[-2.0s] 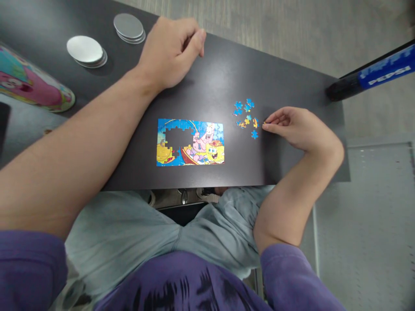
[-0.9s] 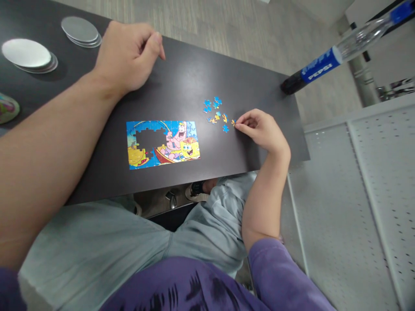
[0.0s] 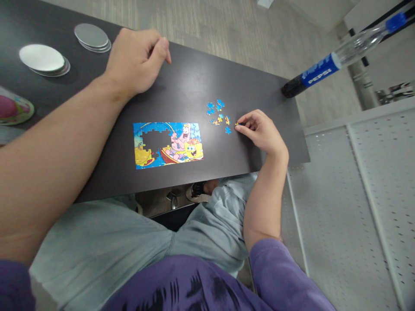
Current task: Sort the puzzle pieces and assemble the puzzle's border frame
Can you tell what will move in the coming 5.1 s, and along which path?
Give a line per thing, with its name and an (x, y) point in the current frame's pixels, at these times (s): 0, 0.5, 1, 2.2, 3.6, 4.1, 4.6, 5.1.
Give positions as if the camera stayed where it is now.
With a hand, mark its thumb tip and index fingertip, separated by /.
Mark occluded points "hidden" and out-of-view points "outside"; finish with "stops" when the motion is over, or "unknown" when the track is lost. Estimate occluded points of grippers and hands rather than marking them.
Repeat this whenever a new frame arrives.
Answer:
yellow and pink puzzle piece: (237, 124) (239, 120) (166, 135) (166, 137) (165, 141) (163, 144) stops
left hand: (167, 42)/(172, 66) (168, 42)/(172, 66) (168, 40)/(175, 65) (162, 43)/(172, 60) (161, 50)/(173, 57) (159, 50)/(173, 57) unknown
right hand: (231, 128)/(238, 126) (234, 126)/(239, 118) (160, 147)/(167, 134) (167, 149)/(163, 140) (162, 149)/(166, 140) (161, 151)/(165, 139) (162, 149)/(166, 138) (157, 133)/(167, 130)

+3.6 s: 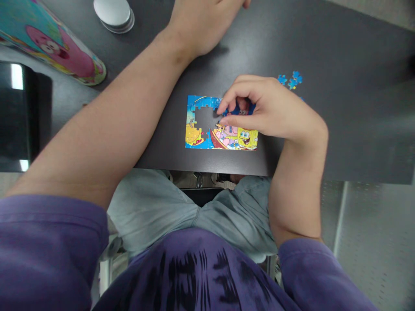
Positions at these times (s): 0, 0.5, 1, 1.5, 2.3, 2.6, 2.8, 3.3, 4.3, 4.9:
blue puzzle piece: (280, 89) (280, 89) (280, 89) (280, 89) (280, 89) (280, 89) (279, 88) (278, 86) (219, 109) (220, 111)
right hand: (215, 130)/(220, 120) (213, 132)/(219, 118) (215, 130)/(221, 118) (215, 109)/(225, 108) (299, 94)/(306, 87) (269, 98)/(281, 95) (267, 96)/(280, 90) (272, 100)/(284, 89) (215, 119)/(222, 114) (222, 112)/(223, 109)

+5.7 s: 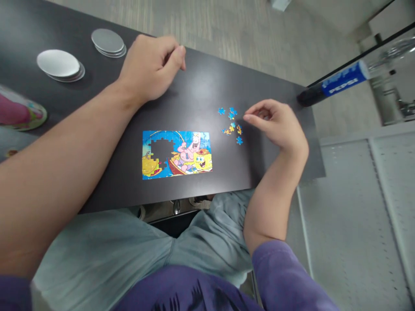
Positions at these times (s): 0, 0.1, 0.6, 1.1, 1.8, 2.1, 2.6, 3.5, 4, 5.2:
blue puzzle piece: (239, 141) (239, 141) (239, 141) (239, 141) (239, 141) (239, 141) (239, 141) (235, 139) (191, 139) (166, 147)
left hand: (182, 52)/(182, 73) (182, 53)/(182, 73) (181, 54)/(179, 73) (180, 52)/(179, 73) (181, 52)/(180, 73) (181, 55)/(179, 74) (181, 53)/(180, 74) (182, 51)/(183, 73) (183, 49)/(183, 72) (185, 39)/(188, 71)
right hand: (241, 119)/(247, 117) (238, 125)/(243, 122) (237, 139)/(245, 133) (238, 122)/(242, 120) (238, 114)/(233, 112) (234, 119)/(228, 111) (236, 126)/(244, 123) (232, 143)/(240, 141) (197, 137)/(197, 140) (178, 147)/(171, 146)

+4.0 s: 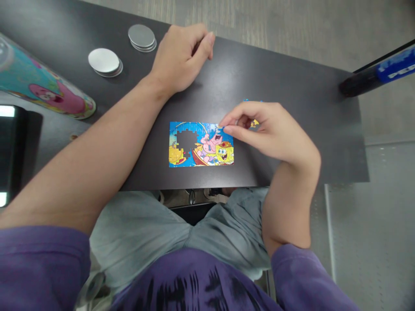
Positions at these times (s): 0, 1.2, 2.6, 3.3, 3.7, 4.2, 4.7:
blue puzzle piece: (220, 128) (193, 137) (192, 135) stops
left hand: (210, 36)/(209, 62) (217, 24)/(214, 60) (213, 25)/(213, 62) (213, 26)/(214, 61) (214, 26)/(214, 61) (212, 26)/(214, 60) (213, 32)/(212, 60)
right hand: (222, 128)/(221, 131) (201, 139)/(195, 137) (198, 134)/(198, 135) (191, 138)/(196, 135) (195, 130)/(196, 132) (189, 135)/(195, 133) (234, 95)/(244, 97)

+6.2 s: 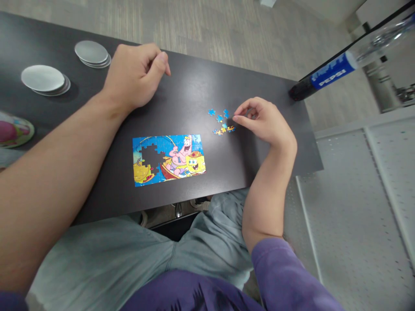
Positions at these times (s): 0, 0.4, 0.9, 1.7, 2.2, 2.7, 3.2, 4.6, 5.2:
blue and red puzzle piece: (219, 132) (219, 132) (218, 133) (209, 133) (171, 144) (160, 156) stops
left hand: (165, 58)/(167, 79) (165, 59)/(167, 79) (165, 58)/(167, 79) (166, 54)/(169, 78) (166, 45)/(171, 77) (165, 49)/(175, 73) (166, 48)/(177, 73) (165, 56)/(170, 78) (167, 50)/(171, 78)
right hand: (228, 122)/(235, 120) (225, 135)/(227, 126) (219, 138)/(222, 131) (207, 139)/(214, 135) (173, 151)/(176, 149) (157, 167)/(162, 159) (158, 163)/(163, 159) (228, 133)/(234, 125) (225, 134)/(230, 128)

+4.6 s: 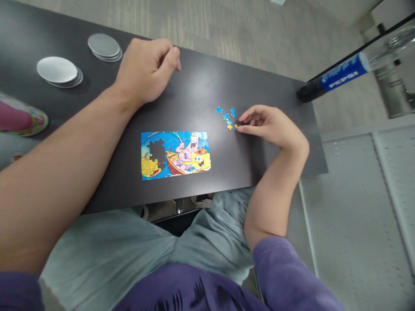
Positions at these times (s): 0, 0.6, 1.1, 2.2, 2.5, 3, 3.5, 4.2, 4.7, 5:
yellow puzzle piece with red stripe: (237, 126) (233, 127) (154, 163) (158, 163) stops
yellow and light blue puzzle piece: (230, 124) (230, 124) (230, 124) (230, 124) (230, 124) (230, 124) (230, 124) (223, 127) (225, 128) (214, 131)
left hand: (176, 52)/(179, 74) (179, 46)/(180, 75) (177, 46)/(183, 73) (182, 49)/(187, 68) (183, 48)/(188, 67) (182, 43)/(190, 67) (179, 53)/(180, 75) (178, 50)/(180, 74) (178, 49)/(179, 75) (183, 44)/(178, 74)
right hand: (234, 132)/(240, 124) (232, 133)/(236, 127) (156, 161)/(152, 169) (162, 161)/(163, 163) (159, 161)/(163, 160) (169, 137)/(175, 140) (234, 128)/(242, 122) (220, 138)/(222, 126) (222, 133)/(229, 128) (214, 134)/(220, 130)

